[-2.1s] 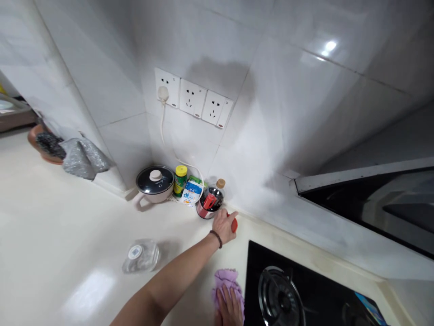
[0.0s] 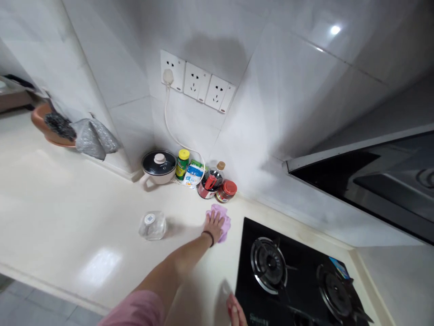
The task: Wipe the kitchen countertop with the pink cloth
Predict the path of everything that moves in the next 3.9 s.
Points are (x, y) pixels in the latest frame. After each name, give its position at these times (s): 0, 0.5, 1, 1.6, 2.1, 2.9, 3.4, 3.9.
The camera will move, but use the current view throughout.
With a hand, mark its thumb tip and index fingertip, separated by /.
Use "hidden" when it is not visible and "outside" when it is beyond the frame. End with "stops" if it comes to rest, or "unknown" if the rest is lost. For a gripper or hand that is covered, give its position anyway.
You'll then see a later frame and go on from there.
pink cloth: (218, 221) (205, 223) (165, 255) (134, 246) (181, 276) (220, 233) (234, 218) (225, 249)
left hand: (223, 234)/(225, 220) (211, 238)/(214, 223) (161, 274)/(174, 254) (139, 266)/(141, 244) (160, 256)/(169, 244) (103, 259)/(100, 245) stops

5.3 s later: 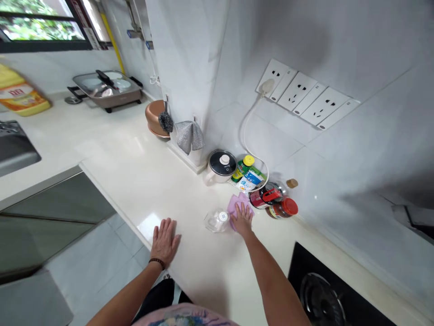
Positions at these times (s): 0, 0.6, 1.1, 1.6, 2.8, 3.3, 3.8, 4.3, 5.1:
pink cloth: (240, 208) (228, 244) (247, 261) (267, 279) (257, 280) (221, 271) (260, 314) (208, 270) (273, 266)
left hand: (175, 235)/(173, 222) (175, 235)/(174, 221) (175, 235)/(174, 221) (176, 236)/(175, 222) (176, 235)/(174, 221) (170, 233)/(171, 221) (163, 229)/(162, 215) stops
right hand: (232, 215)/(237, 205) (219, 254)/(224, 240) unknown

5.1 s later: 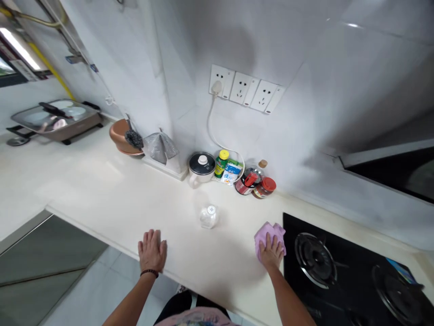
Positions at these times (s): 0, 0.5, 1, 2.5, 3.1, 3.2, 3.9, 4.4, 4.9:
pink cloth: (270, 240) (228, 215) (251, 260) (330, 309) (251, 253) (233, 252) (267, 295) (198, 261) (269, 274)
right hand: (262, 241)/(269, 235) (219, 223)/(222, 212) (249, 274)/(244, 263) (322, 308)/(324, 304) (242, 261)/(244, 248) (223, 266)/(224, 250) (260, 311)/(262, 294) (189, 284)/(189, 262) (263, 286)/(269, 273)

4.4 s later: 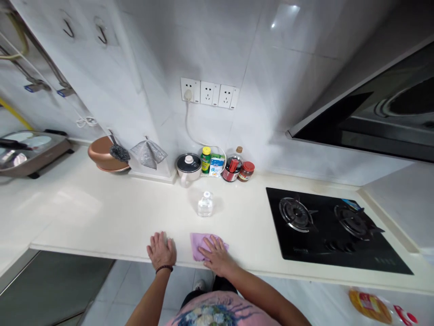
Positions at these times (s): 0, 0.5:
pink cloth: (206, 246) (266, 238)
right hand: (203, 266)/(198, 250) (263, 248)/(266, 237)

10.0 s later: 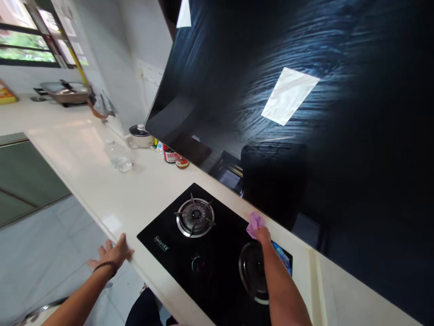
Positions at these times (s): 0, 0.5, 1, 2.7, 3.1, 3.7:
pink cloth: (275, 255) (252, 230) (234, 210) hidden (200, 187) (159, 205)
left hand: (130, 244)/(123, 238) (132, 248)/(124, 236) (130, 249)/(124, 236) (133, 255)/(126, 237) (134, 256)/(127, 238) (138, 256)/(130, 236)

